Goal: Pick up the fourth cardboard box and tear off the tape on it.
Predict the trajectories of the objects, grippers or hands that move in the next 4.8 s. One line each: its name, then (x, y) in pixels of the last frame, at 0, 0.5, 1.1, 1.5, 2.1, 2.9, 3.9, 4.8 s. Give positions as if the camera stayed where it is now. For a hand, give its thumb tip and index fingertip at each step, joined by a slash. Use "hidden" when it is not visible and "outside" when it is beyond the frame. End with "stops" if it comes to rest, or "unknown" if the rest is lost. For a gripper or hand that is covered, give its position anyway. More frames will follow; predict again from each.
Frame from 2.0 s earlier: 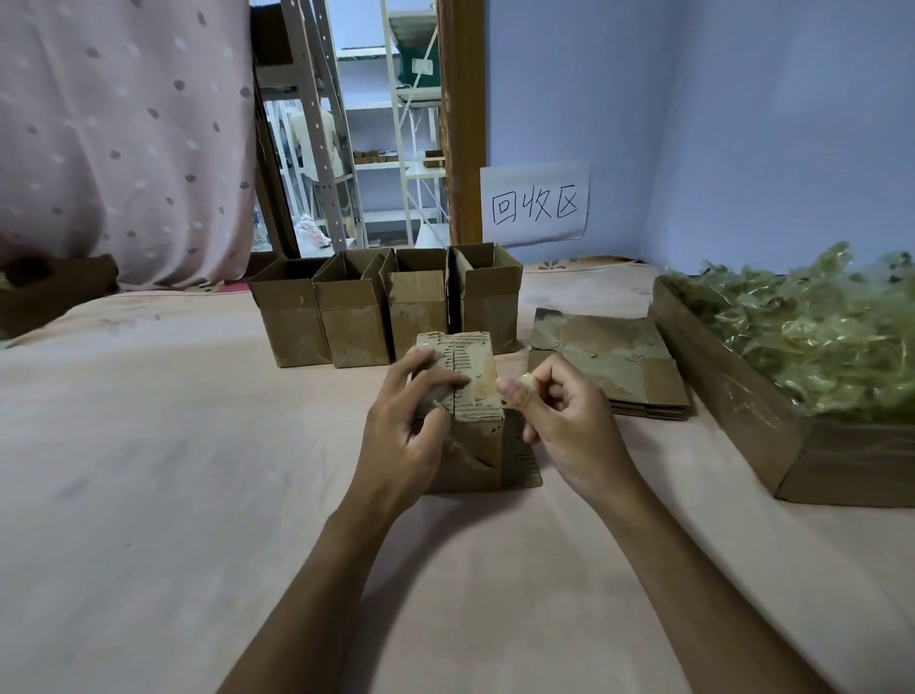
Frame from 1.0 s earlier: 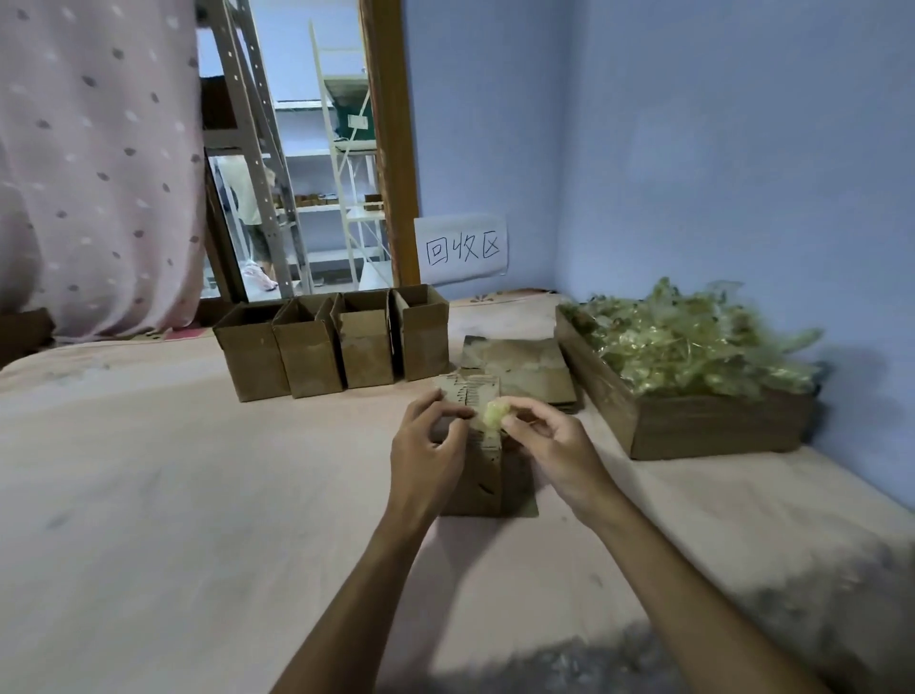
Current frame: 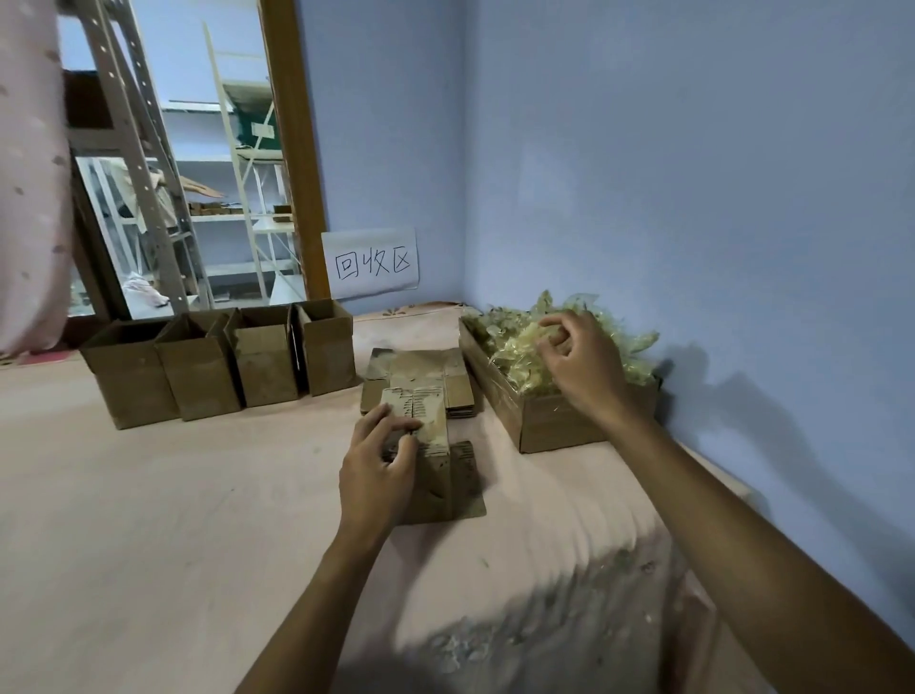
small cardboard box with hatched flaps: (423, 458) (423, 457) (420, 457) (421, 458) (422, 459) (421, 477) (356, 487) (352, 494)
crumpled ball of yellowish tape: (548, 336) (506, 357) (504, 352) (508, 348) stops
left hand: (409, 432)/(424, 422) (408, 432)/(424, 421) (408, 434)/(423, 422) (408, 433)/(424, 420) (410, 431)/(424, 417) (416, 468)/(397, 440) (323, 459)/(323, 436) (300, 459)/(305, 431)
right hand: (538, 337)/(540, 323) (508, 352)/(513, 348) (510, 344)/(510, 346) (524, 342)/(520, 334) (466, 381)/(466, 379) (430, 415)/(450, 404) (387, 438)/(394, 430) (393, 464)/(406, 468)

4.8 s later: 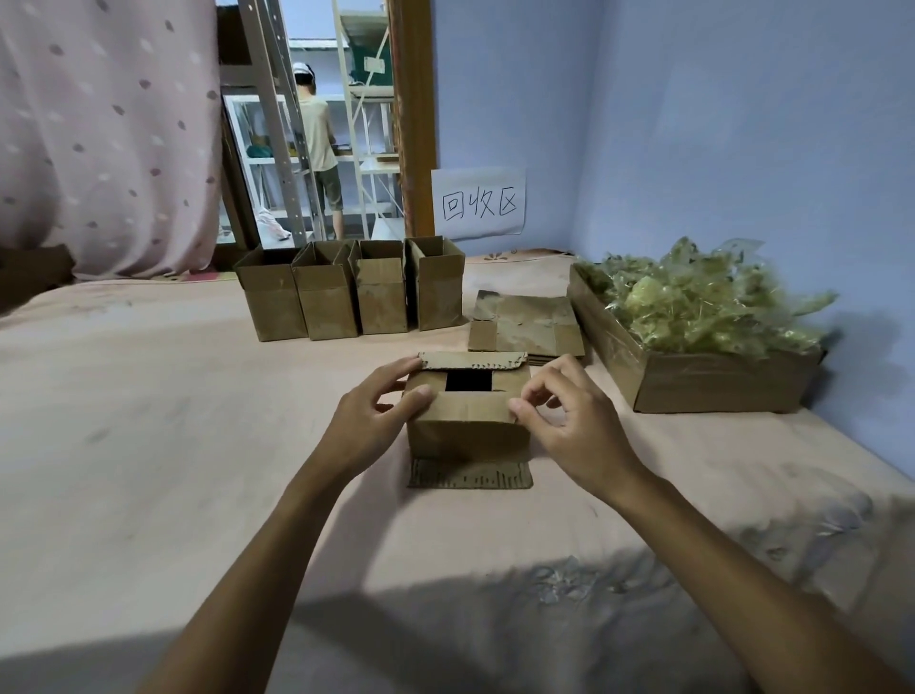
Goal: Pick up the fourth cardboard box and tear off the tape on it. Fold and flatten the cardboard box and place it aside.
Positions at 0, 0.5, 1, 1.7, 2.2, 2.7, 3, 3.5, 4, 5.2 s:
small cardboard box with hatched flaps: (469, 422) (469, 419) (471, 419) (472, 410) (478, 400) (473, 366) (449, 419) (430, 442) (436, 460) (428, 502)
left hand: (423, 383)/(426, 358) (429, 390)/(422, 349) (435, 388)/(428, 340) (448, 371)/(425, 345) (406, 326)/(419, 326) (371, 332)/(388, 301) (332, 393)/(362, 381) (368, 452)/(388, 444) (387, 502)/(398, 487) (393, 507)/(392, 489)
right hand: (515, 399)/(525, 405) (516, 378)/(512, 355) (497, 344)/(501, 347) (530, 346)/(518, 330) (558, 349)/(548, 330) (569, 370)/(546, 345) (541, 420)/(511, 388) (500, 425)/(480, 426) (476, 446)/(458, 446) (481, 462)/(487, 456)

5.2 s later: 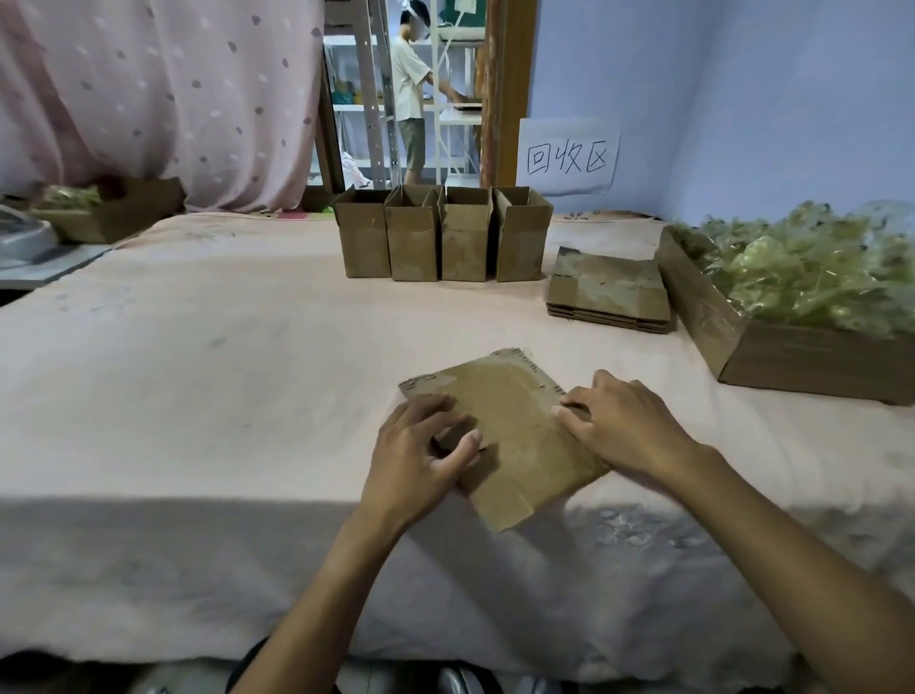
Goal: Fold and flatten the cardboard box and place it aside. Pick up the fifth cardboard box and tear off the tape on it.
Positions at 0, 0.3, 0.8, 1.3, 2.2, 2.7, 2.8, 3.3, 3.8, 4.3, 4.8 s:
small cardboard box with hatched flaps: (503, 434) (507, 439) (511, 434) (518, 430) (595, 272) (605, 258) (600, 268) (604, 282) stops
left hand: (475, 430)/(471, 417) (468, 435)/(459, 418) (471, 442)/(471, 407) (463, 441)/(463, 408) (538, 272)/(544, 245) (559, 266)/(571, 258) (563, 277)/(569, 271) (601, 306)/(583, 279) (589, 307)/(576, 284) (519, 293)/(509, 259) (477, 270)/(460, 239)
right hand: (557, 405)/(561, 403) (566, 433)/(579, 437) (570, 438)/(565, 406) (576, 441)/(584, 406) (648, 280)/(657, 256) (652, 258)/(662, 231) (651, 264)/(657, 236) (626, 293)/(622, 290) (621, 292)/(620, 286) (616, 278)/(626, 283) (546, 250)/(566, 239)

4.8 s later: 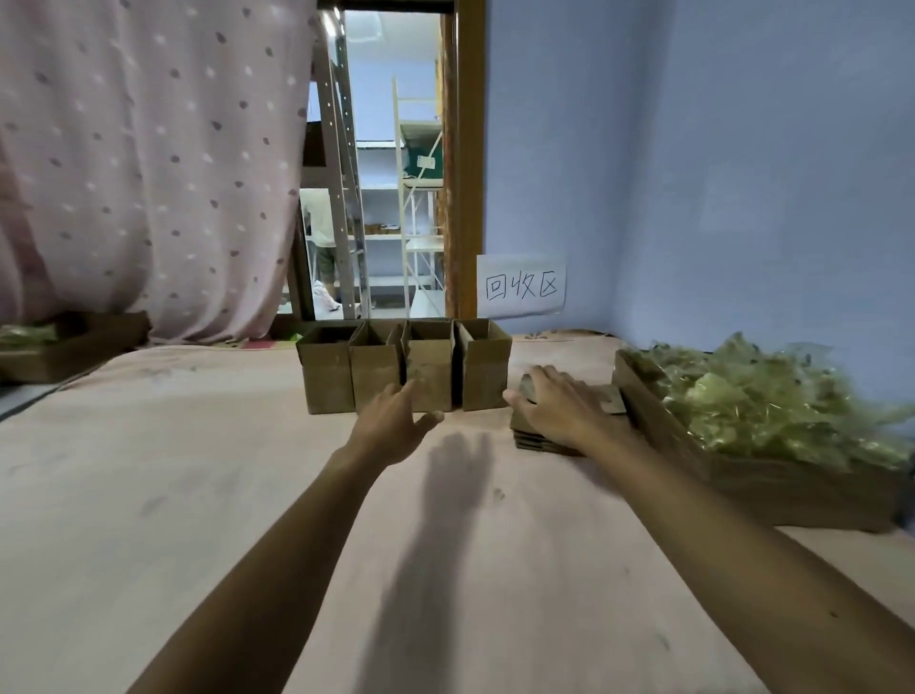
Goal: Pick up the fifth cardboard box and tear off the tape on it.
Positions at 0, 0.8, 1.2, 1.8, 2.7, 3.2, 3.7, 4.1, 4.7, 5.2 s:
cardboard box marked 3-2: (482, 363) (482, 363) (478, 355) (483, 353) (486, 351) (485, 348) (487, 327) (505, 372) (516, 487) (516, 482)
open brown cardboard box: (429, 363) (429, 363) (429, 363) (429, 358) (435, 356) (432, 353) (426, 335) (429, 387) (423, 490) (385, 488)
left hand: (440, 412)/(422, 379) (447, 346)/(436, 323) (445, 356)/(432, 340) (459, 349)/(447, 346) (467, 341)/(427, 323) (460, 343)/(425, 325) (456, 325)/(417, 302) (468, 378)/(415, 347) (469, 495)/(410, 446) (420, 500)/(367, 443)
right hand: (507, 390)/(526, 375) (474, 342)/(499, 315) (463, 350)/(498, 321) (482, 347)/(503, 317) (481, 351)/(504, 314) (480, 348)/(507, 314) (482, 325)/(514, 286) (504, 377)/(542, 320) (524, 541)/(563, 451) (521, 523)/(553, 440)

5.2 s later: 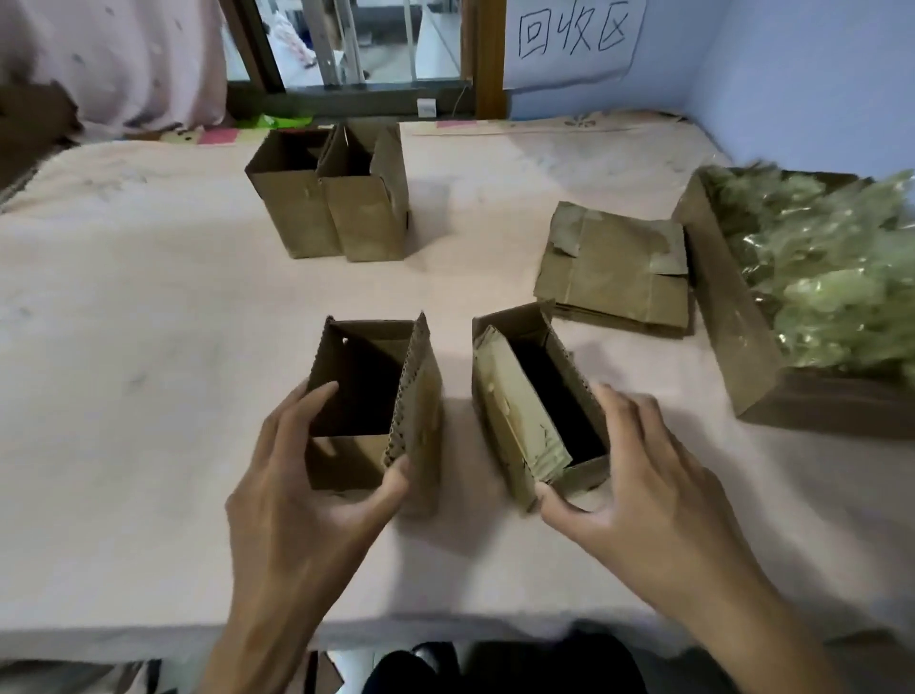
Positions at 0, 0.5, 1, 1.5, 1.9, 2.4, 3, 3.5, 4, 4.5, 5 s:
cardboard box marked 3-2: (535, 409) (535, 444) (538, 461) (538, 461) (534, 445) (554, 444) (575, 534) (604, 558) (645, 559) (694, 587) (691, 560)
open brown cardboard box: (376, 412) (387, 433) (336, 440) stops
left hand: (411, 472)/(342, 383) (423, 457)/(352, 386) (370, 471)/(283, 384) (531, 546)/(466, 426) (518, 520)/(471, 472) (520, 538)/(470, 436) (534, 620)/(463, 487) (551, 639)/(504, 479) (631, 693)/(604, 490) (718, 678)/(736, 499) (749, 665)/(758, 487)
right hand: (535, 489)/(591, 373) (530, 500)/(596, 386) (562, 533)/(629, 374) (590, 560)/(612, 489) (582, 558)/(598, 488) (581, 560)/(626, 459) (617, 584)/(642, 489) (665, 601)/(659, 529) (743, 620)/(780, 507) (752, 629)/(796, 549) (778, 606)/(796, 540)

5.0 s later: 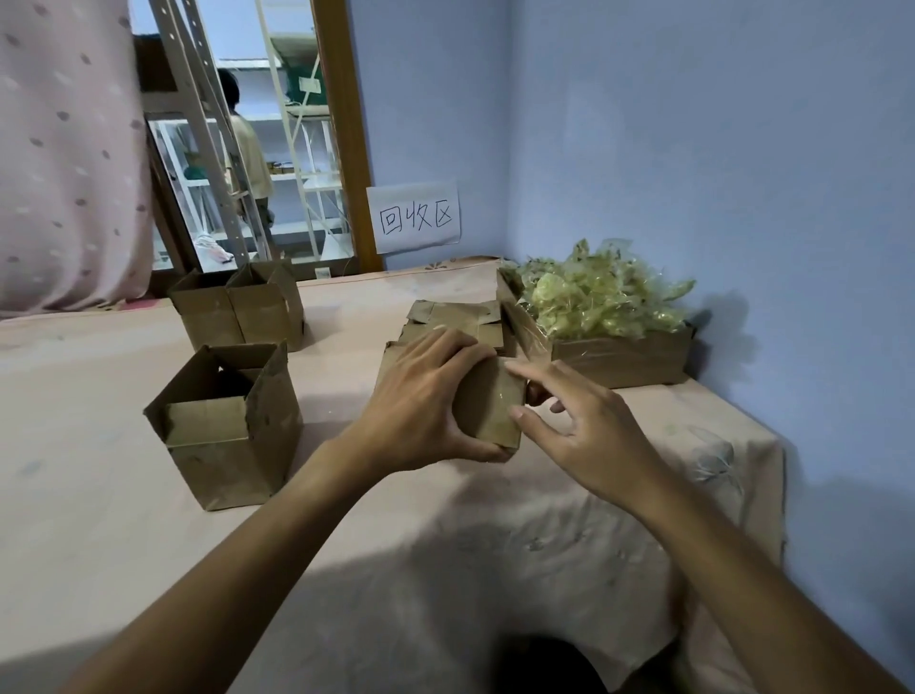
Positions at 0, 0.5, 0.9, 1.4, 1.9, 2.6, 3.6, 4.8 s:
cardboard box marked 3-2: (465, 401) (436, 420) (436, 425) (436, 424) (439, 424) (442, 424) (444, 416) (448, 405)
left hand: (512, 454)/(491, 352) (474, 469)/(452, 368) (473, 472)/(451, 373) (475, 471)/(451, 373) (478, 471)/(455, 371) (477, 470)/(455, 371) (471, 458)/(460, 379) (453, 438)/(459, 373)
right hand: (515, 410)/(505, 363) (477, 416)/(465, 367) (484, 405)/(479, 383) (477, 391)/(484, 386) (484, 390)/(490, 390) (485, 395)/(489, 392) (485, 379)/(485, 377) (482, 376)/(479, 370)

